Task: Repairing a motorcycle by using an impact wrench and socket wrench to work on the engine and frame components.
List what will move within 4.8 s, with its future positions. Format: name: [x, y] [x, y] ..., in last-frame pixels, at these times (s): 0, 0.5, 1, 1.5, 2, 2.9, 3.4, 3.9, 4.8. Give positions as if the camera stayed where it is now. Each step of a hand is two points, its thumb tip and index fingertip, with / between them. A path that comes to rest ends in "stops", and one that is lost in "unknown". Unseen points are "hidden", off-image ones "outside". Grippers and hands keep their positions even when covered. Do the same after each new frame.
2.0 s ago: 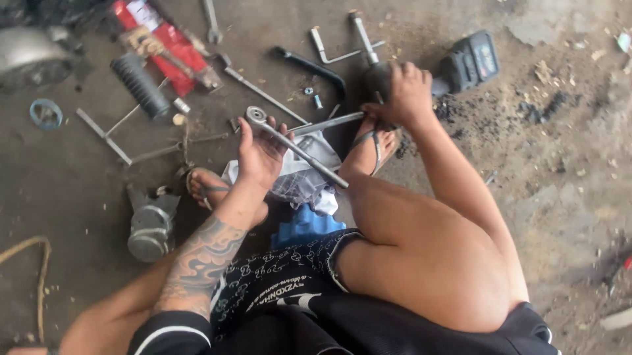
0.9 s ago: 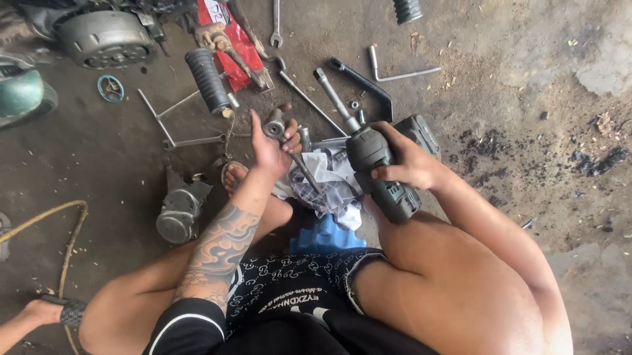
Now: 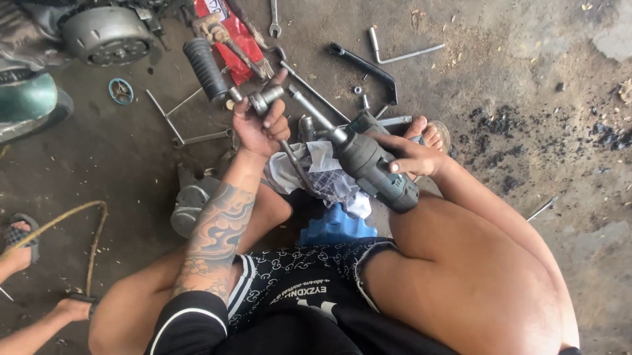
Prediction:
cordless impact wrench: [377, 166] [383, 185] [384, 183] [392, 145] [411, 129] [417, 229] [423, 239] [421, 223] [411, 130]
ratchet socket wrench: [282, 142] [281, 133] [237, 133] [244, 107] [240, 166] stops
small steel socket: hidden hidden hidden [339, 120] [333, 118] [303, 100] [296, 112] [298, 109] [301, 103]
left hand: [242, 98]/[281, 70] [244, 91]/[285, 82] [214, 71]/[226, 92] [258, 82]/[253, 88] [323, 141]/[324, 136] [303, 101]/[306, 76] [319, 108]/[302, 92] [305, 115]/[319, 114] [269, 92]/[284, 82]
right hand: [390, 170]/[365, 137] [392, 167]/[369, 163] [390, 193]/[373, 169] [367, 183]/[363, 161] [351, 190]/[360, 173] [384, 291]/[381, 255] [379, 310]/[378, 297] [378, 323]/[394, 307] [395, 161]/[394, 143]

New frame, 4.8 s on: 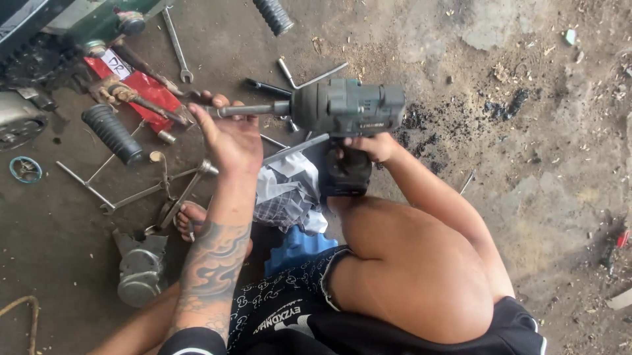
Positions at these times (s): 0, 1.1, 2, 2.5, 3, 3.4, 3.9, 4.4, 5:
cordless impact wrench: [348, 116] [319, 143] [228, 176] [225, 168] [224, 171] [222, 172] [222, 170] stops
small steel socket: [209, 112] [173, 124] [108, 94] [106, 83] [75, 73] [79, 70] [78, 66] [78, 62] [91, 65]
left hand: [186, 108]/[203, 95] [195, 114]/[209, 100] [142, 97]/[158, 72] [146, 97]/[163, 78] [179, 71]/[201, 86] [173, 71]/[198, 87] [171, 70]/[196, 88] [175, 68]/[200, 91] [168, 75]/[192, 97]
right hand: [340, 150]/[335, 133] [322, 170]/[320, 164] [248, 176]/[236, 154] [243, 157]/[240, 142] [240, 176]/[243, 159] [237, 177]/[238, 157] [235, 175]/[237, 155] [222, 178]/[236, 159] [226, 183]/[236, 153]

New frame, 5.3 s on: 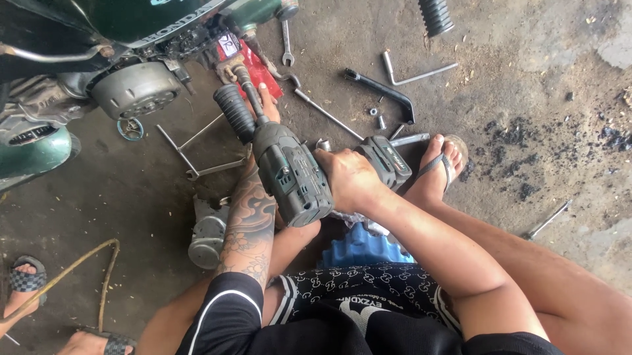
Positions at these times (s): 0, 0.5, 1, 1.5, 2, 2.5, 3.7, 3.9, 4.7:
left hand: [261, 85]/[248, 93] [259, 87]/[261, 100] [264, 88]/[261, 95] [258, 86]/[268, 104] [253, 90]/[267, 105] [256, 88]/[265, 100] [258, 89]/[269, 106] [256, 87]/[268, 104] [297, 118]/[300, 116]
right hand: [308, 188]/[320, 165] [308, 182]/[319, 163] [320, 174]/[315, 163] [321, 173]/[318, 164] [329, 173]/[321, 151] [333, 172]/[321, 159] [333, 163]/[321, 155] [330, 163]/[320, 156] [317, 167]/[313, 151]

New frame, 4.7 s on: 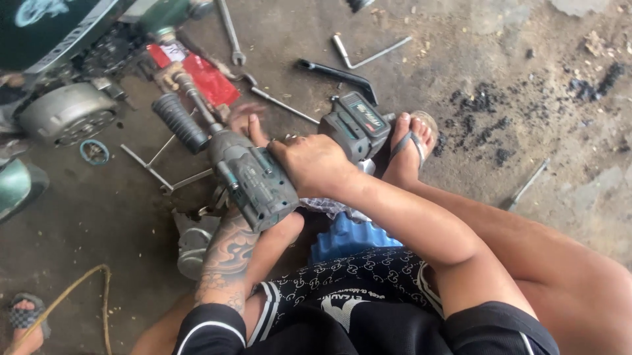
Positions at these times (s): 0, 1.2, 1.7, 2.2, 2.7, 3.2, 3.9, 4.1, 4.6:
cordless impact wrench: [271, 174] [434, 127] [413, 132] [417, 137] [410, 149] [385, 165] [401, 191] [430, 175] [468, 145]
small steel socket: [185, 83] [326, 69] [304, 124] [312, 132] [310, 134] [308, 132] [304, 130] [371, 61] [501, 3]
left hand: [258, 118]/[261, 116] [326, 79]/[338, 71] [200, 131]/[187, 129] [192, 121]/[214, 121] [191, 111]/[216, 112] [200, 114]/[199, 103] [213, 125]/[207, 118] [208, 127]/[213, 122] [202, 129]/[207, 122]
right hand: [283, 168]/[277, 152] [444, 116]/[429, 100] [423, 126]/[392, 117] [395, 123]/[395, 125] [396, 137]/[391, 138] [369, 156]/[372, 158] [401, 182]/[391, 166] [430, 170]/[424, 151] [461, 152]/[465, 137]

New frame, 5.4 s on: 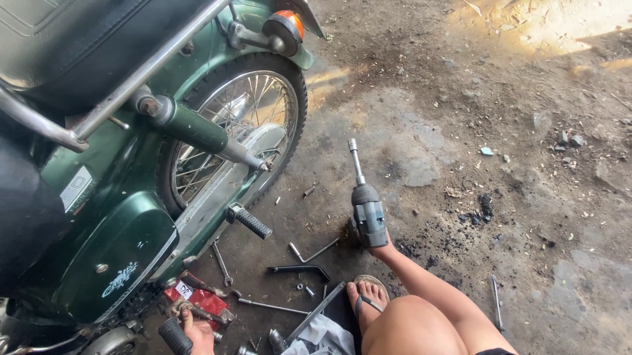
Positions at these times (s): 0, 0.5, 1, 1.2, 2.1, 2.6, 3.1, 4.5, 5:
cordless impact wrench: [368, 215] [369, 214] [351, 255] [349, 269] [330, 294] [310, 272] stops
ratchet socket wrench: hidden hidden hidden hidden [241, 320] [244, 268] [226, 225] [225, 239] [221, 241]
small steel socket: [353, 145] [353, 144] [294, 199] [263, 252] hidden hidden hidden hidden hidden
left hand: [185, 307]/[187, 303] [189, 337]/[190, 328] [184, 322]/[183, 310] [178, 290]/[182, 284] [251, 313]/[241, 308] [243, 264]/[237, 257] [212, 268]/[190, 270] unknown
right hand: [391, 232]/[384, 224] [359, 232]/[352, 225] [354, 252]/[347, 248] [350, 263]/[338, 256] [325, 293]/[325, 294] [272, 290]/[261, 270] [248, 220]/[258, 218] [236, 242]/[250, 244] [234, 243]/[245, 239]

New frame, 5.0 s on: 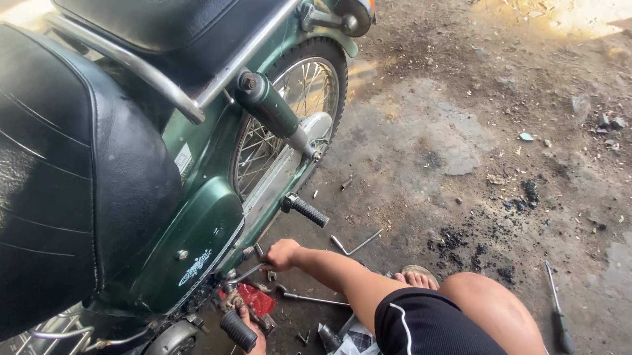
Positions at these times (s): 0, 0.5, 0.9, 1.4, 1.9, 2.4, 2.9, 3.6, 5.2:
right hand: [261, 270]/[272, 264] [264, 275]/[272, 269] [262, 285]/[272, 281] [266, 282]/[277, 277] [261, 280]/[274, 275] [264, 278]/[274, 273] [263, 276]/[273, 269] [269, 267]/[277, 262] [252, 276]/[266, 268]

